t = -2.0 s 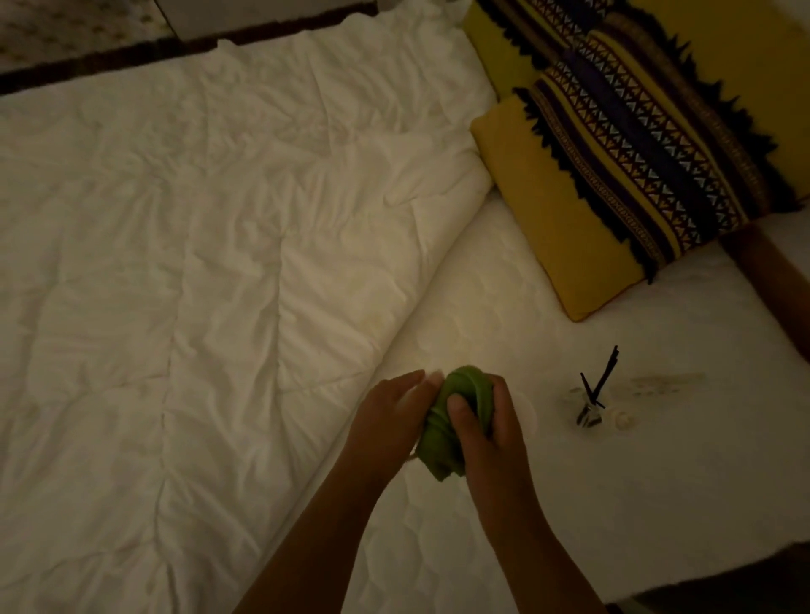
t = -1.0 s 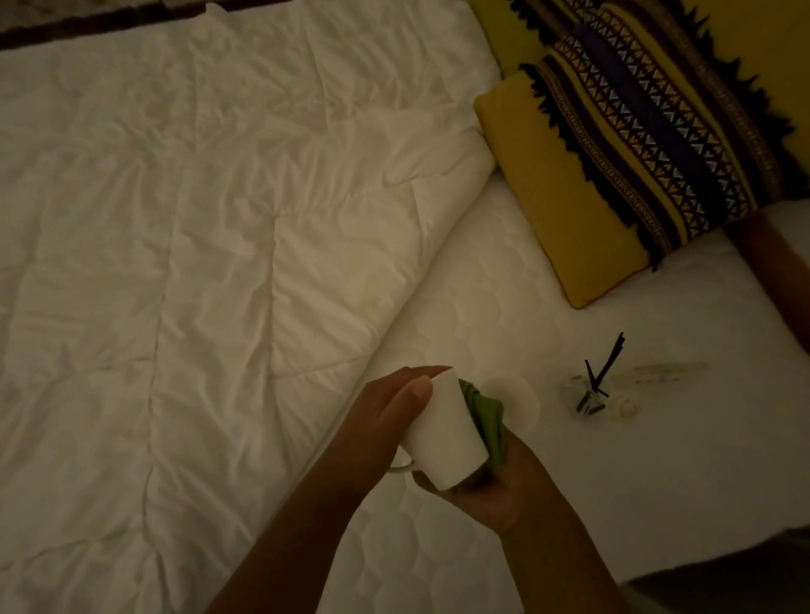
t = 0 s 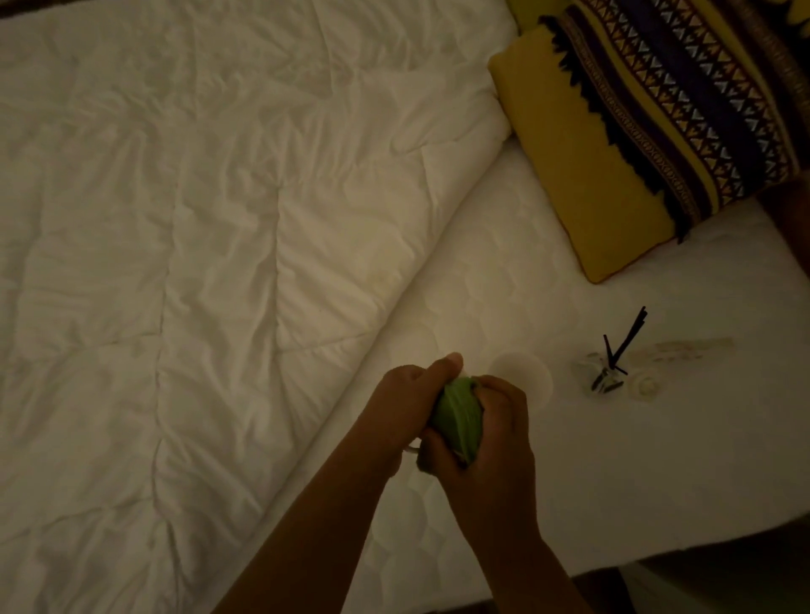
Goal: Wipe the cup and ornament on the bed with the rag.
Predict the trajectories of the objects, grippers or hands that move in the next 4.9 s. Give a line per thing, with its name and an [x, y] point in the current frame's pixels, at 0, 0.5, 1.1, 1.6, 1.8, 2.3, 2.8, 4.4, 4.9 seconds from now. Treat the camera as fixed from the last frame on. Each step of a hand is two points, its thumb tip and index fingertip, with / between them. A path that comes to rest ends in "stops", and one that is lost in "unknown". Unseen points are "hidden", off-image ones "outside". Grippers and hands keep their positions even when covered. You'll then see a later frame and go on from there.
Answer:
green rag: [458, 419] [477, 402] [507, 432] [460, 433] [451, 455] [468, 482] [529, 475] hidden [559, 462]
white mug: [423, 428] [436, 415] [455, 435] [416, 446] [420, 419] [399, 417] [386, 412] stops
white mug: [523, 381] [523, 381] [523, 381] [523, 381] [523, 381] [523, 381] [523, 381] [539, 458] [520, 452]
left hand: [465, 355]/[453, 398] [443, 368]/[455, 338] [449, 379]/[467, 328] [437, 375]/[436, 397] [450, 389]/[417, 376] [431, 442]/[390, 369] [542, 424]/[539, 340] [565, 422]/[542, 317] [552, 421]/[536, 332]
right hand: [422, 426]/[464, 381] [475, 366]/[466, 351] [488, 410]/[434, 390] [438, 413]/[458, 397] [420, 460]/[452, 426] [453, 473]/[473, 461] [522, 458]/[537, 462] unknown

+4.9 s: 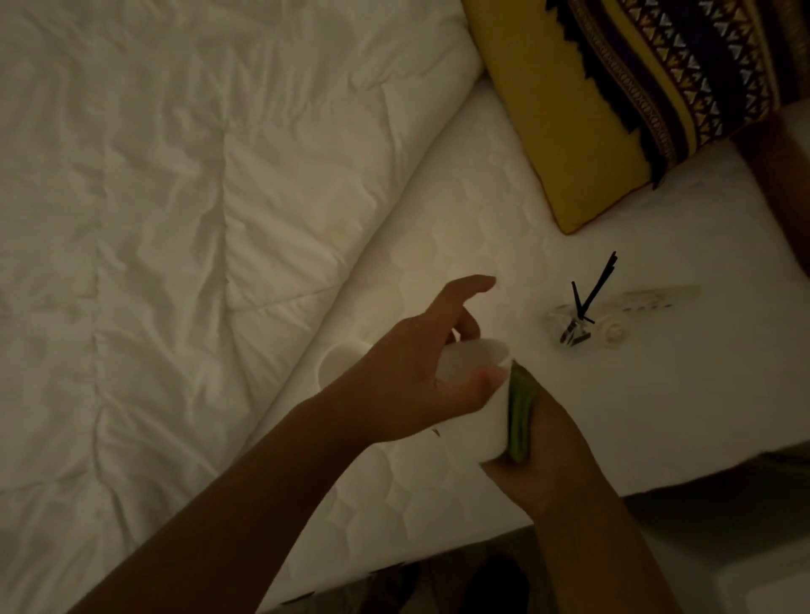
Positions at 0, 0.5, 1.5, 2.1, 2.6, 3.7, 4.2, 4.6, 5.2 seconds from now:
green rag: [520, 411] [475, 381] [560, 452] [486, 392] [515, 440] [617, 459] [644, 399] [643, 359] [701, 380]
white mug: [473, 400] [442, 378] [510, 411] [444, 384] [467, 333] [438, 349] stops
reed diffuser with white rose: [578, 324] [578, 324] [578, 324] [578, 324] [578, 324] [584, 321] [587, 331] [603, 319] [675, 357]
left hand: [507, 365]/[494, 273] [482, 309]/[446, 310] [520, 342]/[525, 291] [493, 327]/[481, 316] [508, 351]/[469, 281] [605, 345]/[579, 310] [603, 338]/[595, 326] [619, 326]/[605, 319] [685, 366]/[716, 330]
right hand: [501, 368]/[473, 353] [434, 386]/[476, 348] [558, 426]/[487, 378] [448, 392]/[488, 358] [501, 424]/[519, 417] [622, 436]/[628, 442] [656, 384]/[660, 381] [659, 328]/[654, 331] [663, 329]/[619, 331]

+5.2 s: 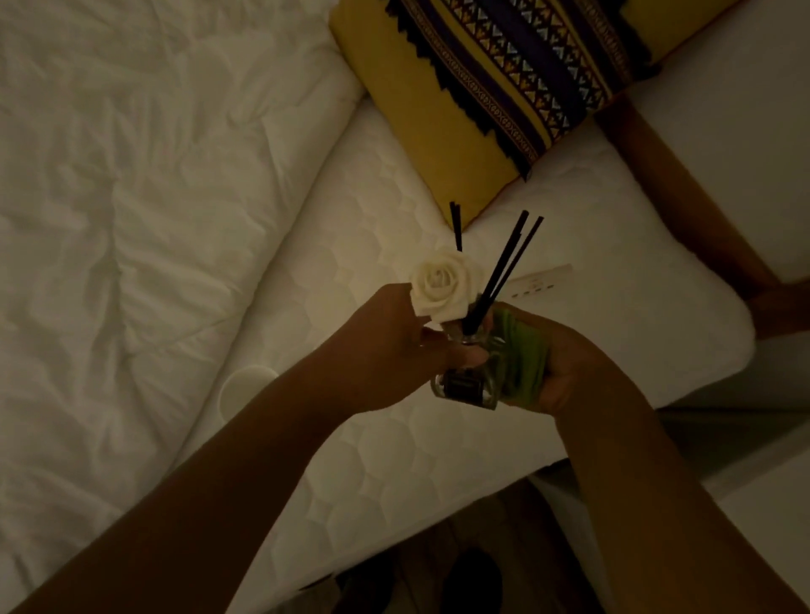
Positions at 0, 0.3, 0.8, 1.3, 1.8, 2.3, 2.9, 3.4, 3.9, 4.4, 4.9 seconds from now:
green rag: [519, 357] [537, 373] [505, 354] [455, 376] [487, 354] [463, 363] [468, 427] [486, 413] [546, 410] [579, 391] [556, 369]
reed diffuser with white rose: [467, 342] [503, 360] [472, 328] [450, 308] [447, 320] [432, 307] [432, 326] [428, 337] stops
small no-smoking sign: [538, 282] [538, 282] [538, 282] [538, 282] [538, 282] [538, 282] [538, 282] [538, 282] [538, 282] [535, 292] [531, 379]
left hand: [482, 348]/[493, 313] [516, 365]/[526, 331] [487, 332]/[478, 322] [465, 309]/[458, 304] [464, 322]/[458, 314] [453, 310]/[442, 317] [440, 341]/[432, 319] [449, 347]/[428, 334] [502, 329]/[491, 302] [517, 304]/[517, 297] [527, 373]/[555, 389]
right hand: [479, 317]/[454, 323] [466, 338]/[447, 344] [507, 315]/[490, 312] [423, 369]/[469, 331] [499, 319]/[498, 327] [442, 351]/[473, 335] [461, 408]/[475, 410] [480, 396]/[493, 400] [542, 390]/[552, 396] [578, 370]/[585, 380] [534, 365]/[552, 351]

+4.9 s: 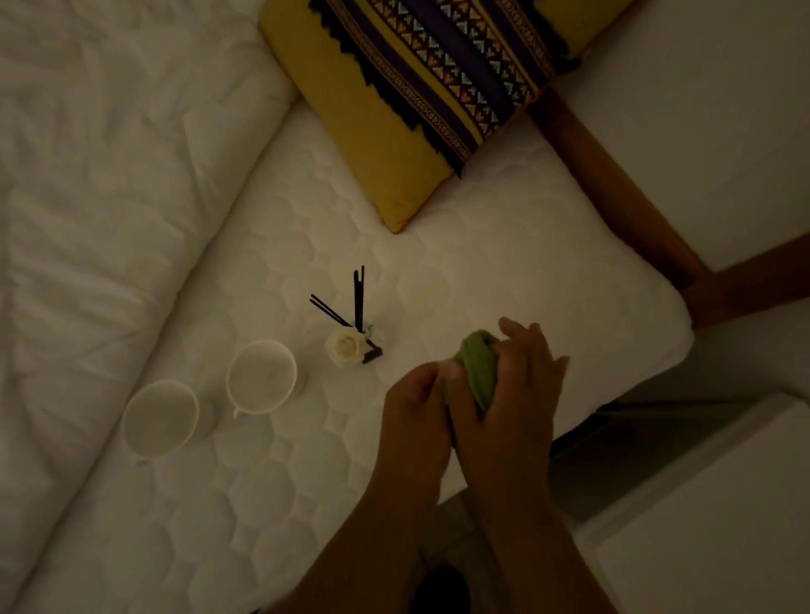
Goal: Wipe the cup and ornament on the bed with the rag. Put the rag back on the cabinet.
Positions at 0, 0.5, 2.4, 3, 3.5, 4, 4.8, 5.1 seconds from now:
green rag: [477, 367] [468, 359] hidden [474, 458] [484, 459] outside hidden hidden
small no-smoking sign: [453, 380] [417, 394] hidden [468, 327] [460, 314] [411, 308] [411, 308] hidden
left hand: [450, 373]/[478, 389] [396, 363]/[415, 381] unknown
right hand: [452, 364]/[475, 348] [445, 342]/[476, 345] unknown

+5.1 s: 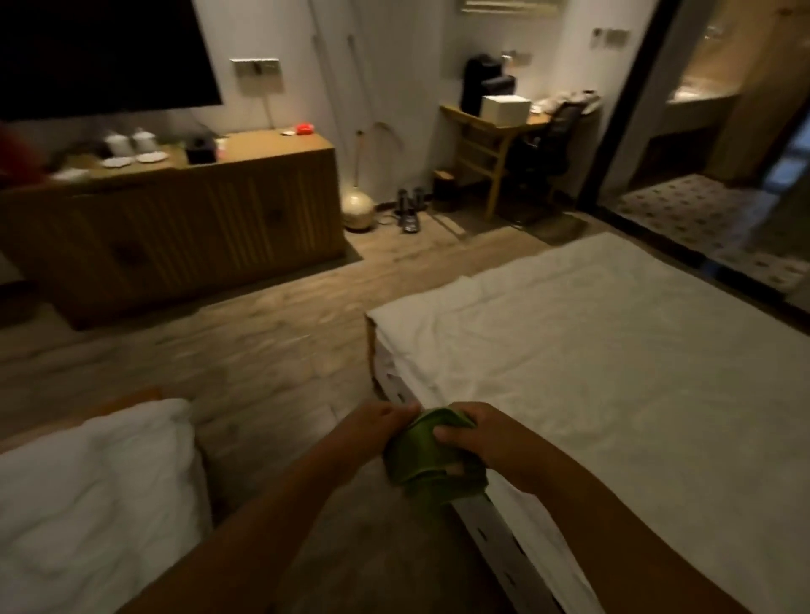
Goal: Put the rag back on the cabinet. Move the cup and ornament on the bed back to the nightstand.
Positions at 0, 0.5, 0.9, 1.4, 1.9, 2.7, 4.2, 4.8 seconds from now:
green rag: [433, 457] [308, 319] [308, 233] [288, 175] [297, 136] [286, 145] hidden hidden
left hand: [420, 402]/[425, 429] [303, 286]/[300, 303] [299, 219]/[300, 227] [279, 168]/[280, 173] [287, 133]/[288, 134] [277, 144]/[276, 142] [335, 180]/[344, 186] [345, 273]/[344, 269]
right hand: [430, 429]/[430, 432] [319, 297]/[318, 310] [310, 216]/[313, 229] [298, 167]/[296, 171] [303, 130]/[300, 130] [293, 143]/[294, 141] [324, 188]/[327, 192] [307, 278]/[310, 290]

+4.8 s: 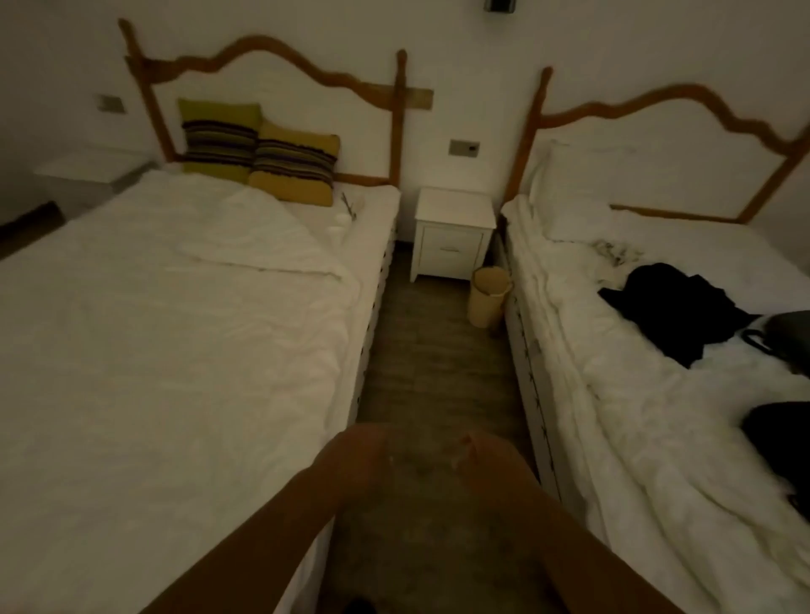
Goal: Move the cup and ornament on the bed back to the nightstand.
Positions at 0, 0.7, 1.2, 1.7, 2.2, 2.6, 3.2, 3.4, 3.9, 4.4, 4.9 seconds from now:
white mug: [337, 234] [337, 234] [337, 234] [337, 234] [337, 234] [337, 234] [337, 234] [337, 234] [337, 236] [379, 214] [419, 194]
white mug: [343, 222] [343, 222] [343, 222] [343, 222] [343, 222] [343, 222] [343, 222] [343, 222] [347, 221] [392, 202] [437, 186]
left hand: [393, 457]/[391, 458] [471, 272]/[468, 274] unknown
right hand: [459, 460]/[458, 454] [494, 279]/[494, 282] unknown

